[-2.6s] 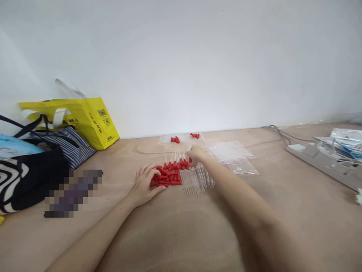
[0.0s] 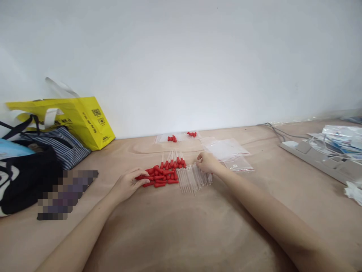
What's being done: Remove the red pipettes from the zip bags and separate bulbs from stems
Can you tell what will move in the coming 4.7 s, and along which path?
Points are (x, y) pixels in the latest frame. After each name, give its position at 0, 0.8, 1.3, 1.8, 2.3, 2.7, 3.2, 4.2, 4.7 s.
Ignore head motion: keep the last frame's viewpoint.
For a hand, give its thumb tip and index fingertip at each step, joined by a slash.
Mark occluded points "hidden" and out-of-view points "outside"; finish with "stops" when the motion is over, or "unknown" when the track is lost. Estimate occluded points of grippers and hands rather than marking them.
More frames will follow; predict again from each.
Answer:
red rubber pipette bulb: hidden hidden (183, 159) (194, 176) (191, 178) (191, 185) (174, 183) (143, 173) hidden
clear glass pipette stem: hidden hidden (183, 150) (203, 173) (198, 178) (197, 186) (204, 178) (202, 163) hidden
left hand: (148, 178)/(149, 177) (150, 181)/(149, 175) (159, 181)/(161, 180) (193, 178)/(195, 175) (189, 180)/(190, 177) (189, 185)/(193, 184) (174, 182)/(180, 181) (147, 172)/(146, 171) (137, 166)/(141, 167)
right hand: (197, 162)/(197, 160) (180, 158)/(181, 158) (179, 151)/(181, 145) (203, 173)/(205, 172) (200, 179)/(196, 177) (201, 183)/(198, 184) (206, 178)/(204, 179) (202, 162)/(201, 161) (175, 158)/(177, 156)

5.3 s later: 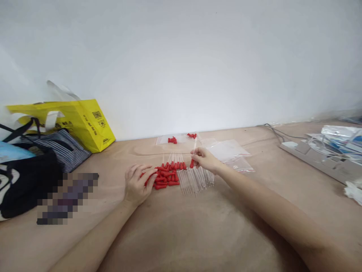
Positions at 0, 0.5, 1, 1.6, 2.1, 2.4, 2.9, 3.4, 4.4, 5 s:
red rubber pipette bulb: (192, 163) (209, 180) (190, 177) (192, 185) (192, 188) (191, 189) (172, 179) (147, 167) hidden hidden
clear glass pipette stem: (195, 148) (215, 169) (199, 173) (198, 184) (197, 188) (197, 189) (205, 169) (197, 162) hidden hidden
red rubber pipette bulb: hidden hidden hidden hidden hidden hidden (184, 165) (184, 165) (184, 166) (192, 162)
clear glass pipette stem: hidden hidden hidden hidden hidden hidden (183, 157) (183, 157) (183, 158) (194, 148)
left hand: (155, 174)/(156, 171) (198, 185)/(199, 178) (190, 179)/(191, 177) (189, 185)/(194, 183) (185, 188)/(193, 187) (184, 188)/(192, 188) (170, 181)/(172, 176) (149, 168)/(148, 167) (142, 165)/(145, 168) (139, 165)/(142, 163)
right hand: (193, 157)/(191, 156) (215, 154)/(204, 160) (208, 161)/(200, 172) (200, 183)/(191, 183) (200, 186)/(194, 189) (199, 187)/(193, 190) (205, 167)/(202, 169) (197, 165)/(195, 161) (180, 159)/(182, 158) (191, 152)/(192, 154)

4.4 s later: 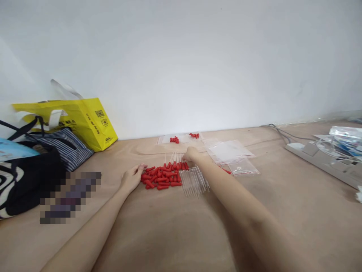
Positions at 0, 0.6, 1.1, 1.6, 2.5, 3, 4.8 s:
red rubber pipette bulb: (186, 166) (194, 162) (189, 177) (192, 184) (190, 187) (178, 185) hidden
clear glass pipette stem: (185, 158) (197, 148) (200, 174) (198, 184) (197, 187) (204, 176) hidden
left hand: (144, 164)/(147, 167) (141, 164)/(144, 162) (188, 177)/(189, 175) (189, 184)/(192, 182) (185, 186)/(189, 188) (174, 185)/(176, 183) (135, 166)/(136, 166)
right hand: (182, 159)/(184, 158) (193, 152)/(194, 154) (201, 173)/(202, 172) (199, 182)/(194, 182) (199, 185)/(197, 186) (204, 174)/(203, 174) unknown

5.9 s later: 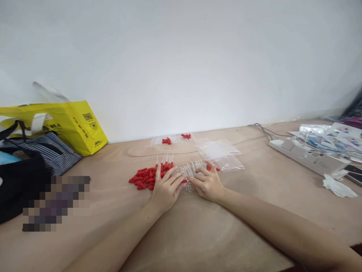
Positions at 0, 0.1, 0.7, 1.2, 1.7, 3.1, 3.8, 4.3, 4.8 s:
red rubber pipette bulb: (184, 181) (185, 181) (183, 186) (181, 186) (173, 179) hidden hidden hidden hidden
clear glass pipette stem: (190, 180) (191, 180) (189, 186) (188, 186) (193, 159) hidden hidden hidden hidden
clear glass pipette stem: hidden hidden hidden hidden hidden (157, 160) hidden hidden (150, 147)
left hand: (184, 182)/(187, 178) (184, 181)/(187, 179) (178, 184)/(183, 186) (175, 185)/(182, 184) (172, 179)/(174, 176) (155, 160)/(150, 164) (158, 155)/(157, 154) (161, 160)/(159, 159) (151, 151)/(152, 155)
right hand: (190, 181)/(187, 179) (192, 180)/(189, 179) (191, 183)/(193, 185) (194, 182)/(194, 183) (195, 160)/(193, 158) (204, 167)/(202, 167) stops

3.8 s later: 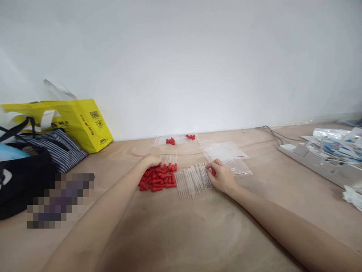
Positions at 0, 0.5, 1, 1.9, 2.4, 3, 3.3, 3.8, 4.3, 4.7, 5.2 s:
red rubber pipette bulb: hidden hidden (151, 160) (180, 186) (181, 192) (165, 186) (139, 178) hidden hidden hidden hidden
clear glass pipette stem: hidden hidden (154, 146) (187, 186) (188, 192) (199, 171) hidden hidden hidden hidden hidden
left hand: (162, 155)/(160, 154) (165, 160)/(163, 159) (155, 151)/(155, 155) (179, 186)/(184, 182) (178, 191)/(182, 191) (163, 187)/(166, 180) (148, 174)/(144, 174) (144, 170)/(143, 171) (145, 172)/(143, 172) (152, 166)/(147, 169) (163, 160)/(157, 162)
right hand: (209, 170)/(206, 170) (209, 170)/(206, 170) (208, 169)/(206, 169) (191, 185)/(187, 185) (191, 189)/(188, 189) (200, 166)/(198, 169) (184, 166)/(183, 159) (181, 169)/(179, 171) (204, 171)/(202, 172) stops

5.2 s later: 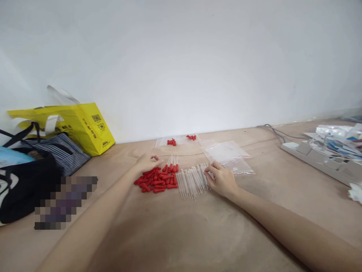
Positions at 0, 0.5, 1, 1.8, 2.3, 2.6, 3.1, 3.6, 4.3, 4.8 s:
red rubber pipette bulb: hidden hidden (179, 184) (182, 193) (182, 196) (183, 196) (184, 197) (166, 191) (138, 181) (139, 180)
clear glass pipette stem: (169, 160) (175, 170) (185, 184) (188, 193) (189, 196) (189, 197) (190, 198) (203, 187) (199, 164) (196, 167)
right hand: (207, 172)/(206, 173) (207, 172)/(205, 173) (187, 184)/(182, 183) (189, 190)/(188, 190) (189, 194)/(189, 193) (191, 194)/(190, 194) (191, 194)/(191, 194) (203, 188)/(201, 188) (200, 162)/(198, 161) (196, 166)/(194, 163)

